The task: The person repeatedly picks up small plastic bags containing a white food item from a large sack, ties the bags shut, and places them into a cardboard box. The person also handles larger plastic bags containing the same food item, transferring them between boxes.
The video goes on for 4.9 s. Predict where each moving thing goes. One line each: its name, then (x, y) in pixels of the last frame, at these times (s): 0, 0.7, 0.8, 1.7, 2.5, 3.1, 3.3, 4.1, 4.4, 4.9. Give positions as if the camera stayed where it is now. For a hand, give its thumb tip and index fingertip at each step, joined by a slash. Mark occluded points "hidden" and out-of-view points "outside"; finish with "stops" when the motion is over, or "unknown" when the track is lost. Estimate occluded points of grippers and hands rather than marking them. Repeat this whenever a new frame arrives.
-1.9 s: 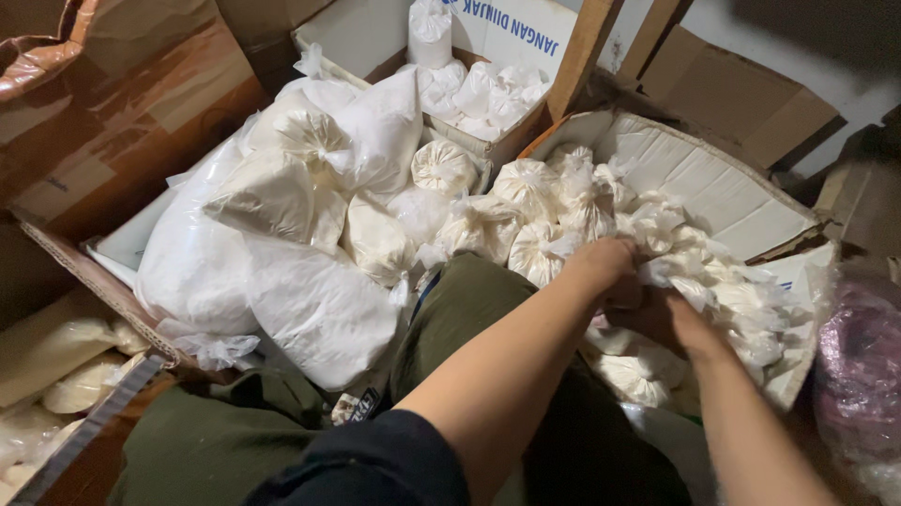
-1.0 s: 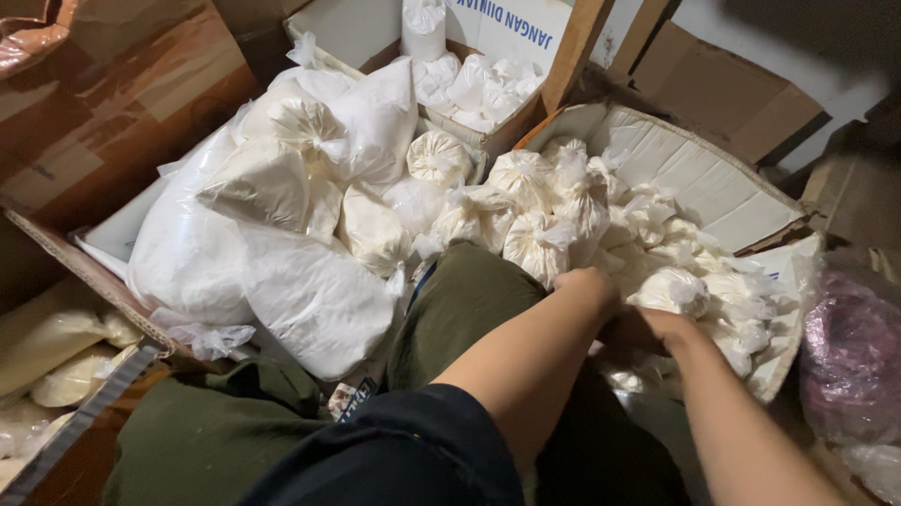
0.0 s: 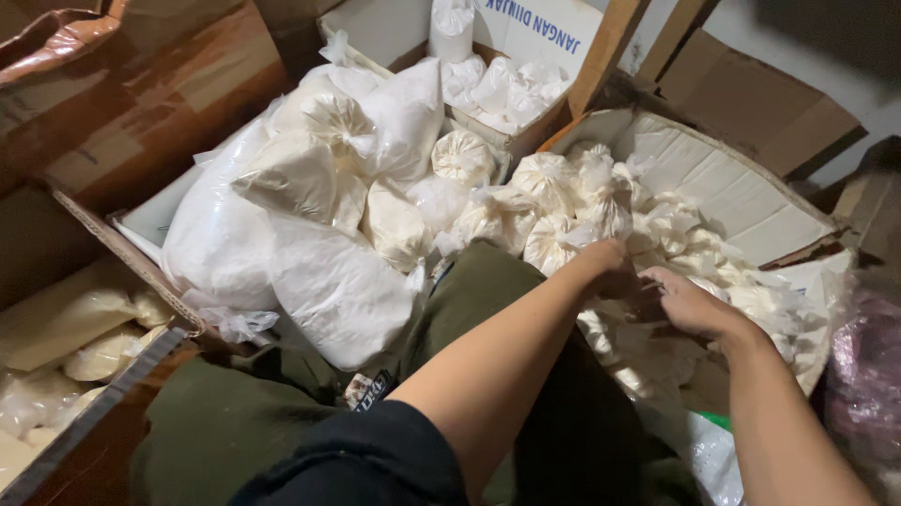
small knotted bag of cream flour: (397, 228) (397, 228) (397, 228) (379, 198) (411, 206) (459, 169) (511, 166) (695, 253) (657, 281) (631, 303)
left hand: (638, 292)/(623, 288) (540, 166)/(519, 150) (483, 158)/(460, 140) (389, 193)/(400, 203) (384, 189)/(390, 197) (433, 151)/(451, 149) (492, 154)/(493, 146) (657, 253)/(648, 202) (638, 275)/(636, 239) (632, 295)/(626, 271)
right hand: (651, 306)/(630, 289) (534, 165)/(531, 153) (479, 158)/(478, 147) (399, 227)/(411, 189) (432, 197)/(428, 199) (505, 165)/(481, 131) (553, 153)/(523, 140) (688, 265)/(686, 228) (674, 278)/(657, 254) (613, 300)/(608, 301)

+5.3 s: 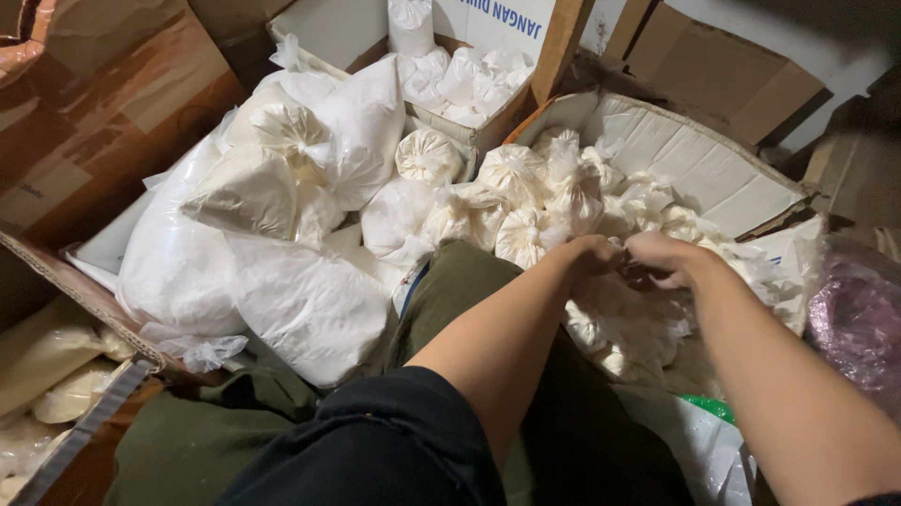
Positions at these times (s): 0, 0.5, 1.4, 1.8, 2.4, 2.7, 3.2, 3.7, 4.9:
small knotted bag of cream flour: (428, 156) (428, 156) (428, 156) (428, 156) (413, 155) (408, 153) (413, 154) (376, 135) (351, 173)
left hand: (610, 286)/(600, 267) (610, 284)/(594, 271) (567, 154)/(576, 170) (407, 147)/(416, 170) (369, 179)/(374, 182) (389, 170)/(386, 163) (416, 165)/(400, 155) (322, 142)/(369, 146) (313, 166)/(357, 168)
right hand: (621, 250)/(616, 263) (598, 270)/(589, 275) (572, 147)/(565, 137) (445, 120)/(443, 108) (417, 162)/(394, 140) (401, 151)/(389, 141) (410, 155)/(398, 135) (367, 92)/(354, 68) (351, 157)/(366, 135)

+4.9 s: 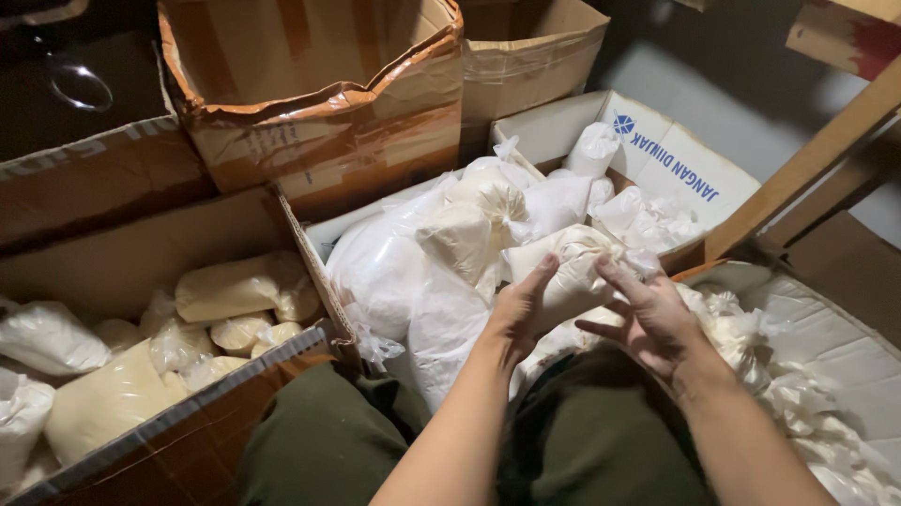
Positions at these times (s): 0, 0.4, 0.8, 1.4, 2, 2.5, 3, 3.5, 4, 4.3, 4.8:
small knotted bag of cream flour: (566, 271) (571, 275) (564, 278) (560, 278) (572, 278) (620, 273) (755, 294) (899, 374) (814, 423) (780, 441) (770, 447)
left hand: (551, 257)/(568, 269) (565, 265)/(570, 258) (544, 252)/(561, 261) (516, 242)/(549, 266) (521, 239)/(554, 269) (552, 232)/(581, 262) (677, 250)/(678, 242) (824, 347)/(834, 320) (789, 378)/(809, 374) (793, 383)/(809, 378) (804, 361)/(815, 362)
right hand: (602, 265)/(603, 251) (587, 264)/(582, 259) (585, 268)/(585, 257) (589, 258)/(586, 255) (613, 251)/(605, 253) (652, 262)/(644, 243) (767, 309)/(789, 258) (891, 404)/outside (814, 441)/(808, 412) (779, 455)/(770, 435) (798, 431)/(773, 425)

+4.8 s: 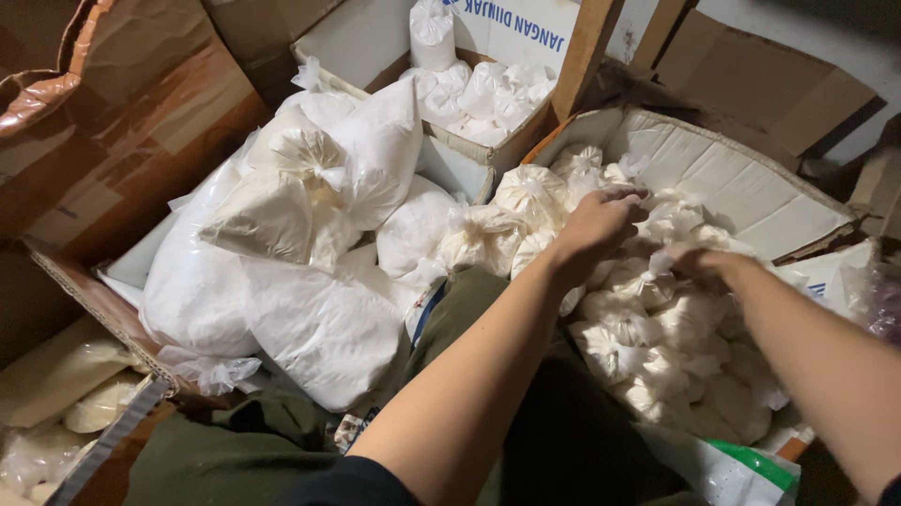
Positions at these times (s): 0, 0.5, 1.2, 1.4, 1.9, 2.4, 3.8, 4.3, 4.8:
small knotted bag of cream flour: (262, 215) (262, 215) (262, 215) (262, 215) (252, 206) (273, 209) (396, 201) (540, 159) (694, 154)
left hand: (632, 202)/(646, 197) (631, 282)/(625, 299) (599, 194)/(608, 186) (520, 172)/(514, 154) (233, 223)/(184, 249) (218, 234)/(224, 257) (266, 161)/(314, 171) (449, 91)/(433, 104) (624, 116)/(571, 90)
right hand: (658, 259)/(640, 260) (638, 280)/(627, 283) (659, 202)/(662, 190) (607, 166)/(611, 147) (270, 173)/(266, 153) (215, 184)/(233, 163) (357, 200)/(359, 182) (517, 178)/(547, 132) (700, 156)/(742, 106)

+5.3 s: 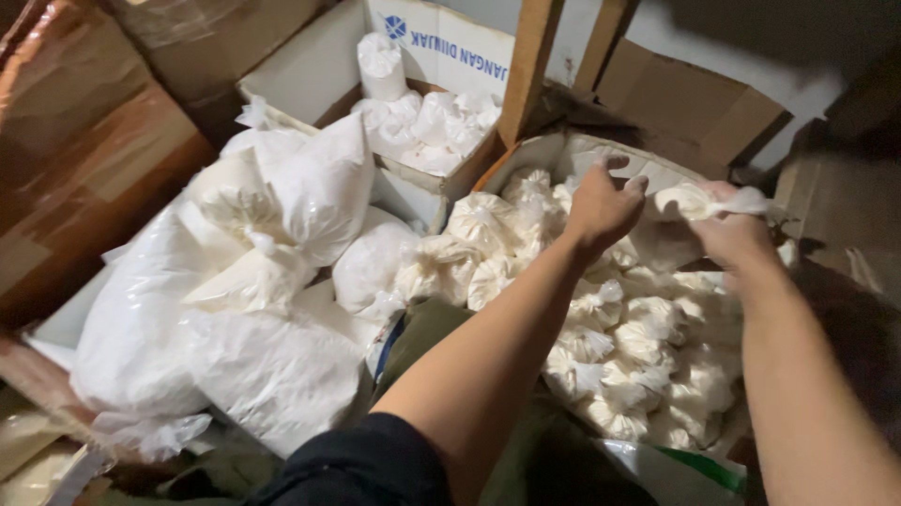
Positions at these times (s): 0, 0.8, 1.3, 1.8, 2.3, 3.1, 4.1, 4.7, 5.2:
small knotted bag of cream flour: (676, 222) (643, 275) hidden hidden hidden hidden hidden hidden hidden
small knotted bag of cream flour: (232, 200) (232, 200) (232, 200) (232, 200) (232, 200) (232, 200) (211, 211) (190, 210) (185, 221)
left hand: (642, 180)/(620, 161) (634, 252)/(628, 254) (623, 279)/(616, 280) (621, 282)/(613, 285) (591, 224)/(592, 230) (360, 197)/(370, 184) (175, 294)/(152, 288) (194, 311)/(182, 293) (215, 311)/(182, 290)
right hand: (682, 215)/(686, 191) (637, 236)/(618, 232) (589, 256)/(587, 269) (614, 245)/(603, 256) (664, 222)/(648, 228) (488, 145)/(486, 130) (173, 243)/(207, 177) (162, 263)/(148, 185) (162, 246)/(155, 198)

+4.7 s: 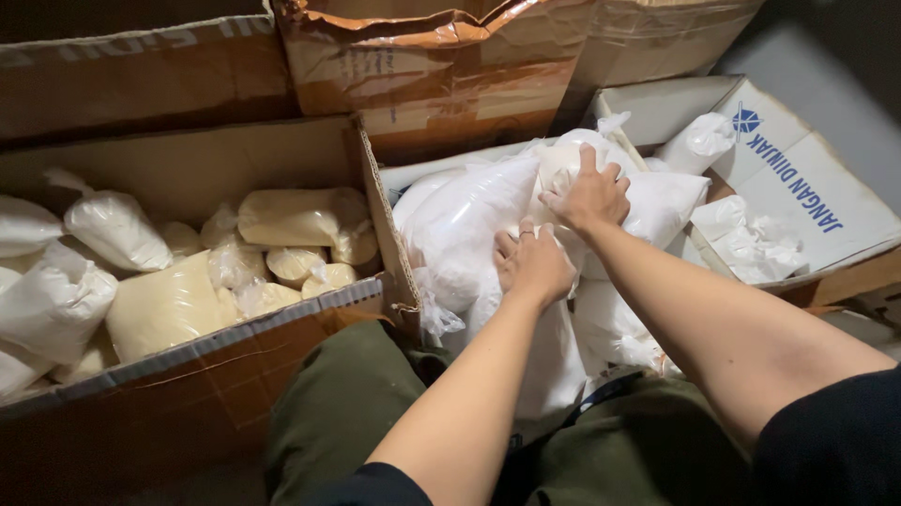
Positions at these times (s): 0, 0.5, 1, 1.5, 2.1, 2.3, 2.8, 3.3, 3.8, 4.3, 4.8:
small knotted bag of cream flour: (563, 174) (563, 181) (595, 206) (660, 246) (800, 272) (870, 304) outside outside outside outside outside
left hand: (559, 253)/(548, 232) (570, 263)/(547, 229) (611, 200)/(556, 224) (698, 227)/(668, 248) (861, 287)/(801, 264) outside/(855, 284) outside outside outside outside outside
right hand: (542, 201)/(584, 146) (560, 192)/(583, 158) (620, 239)/(630, 209) (692, 303)/(756, 237) (825, 316)/(780, 298) (895, 340)/(845, 310) outside outside outside outside outside

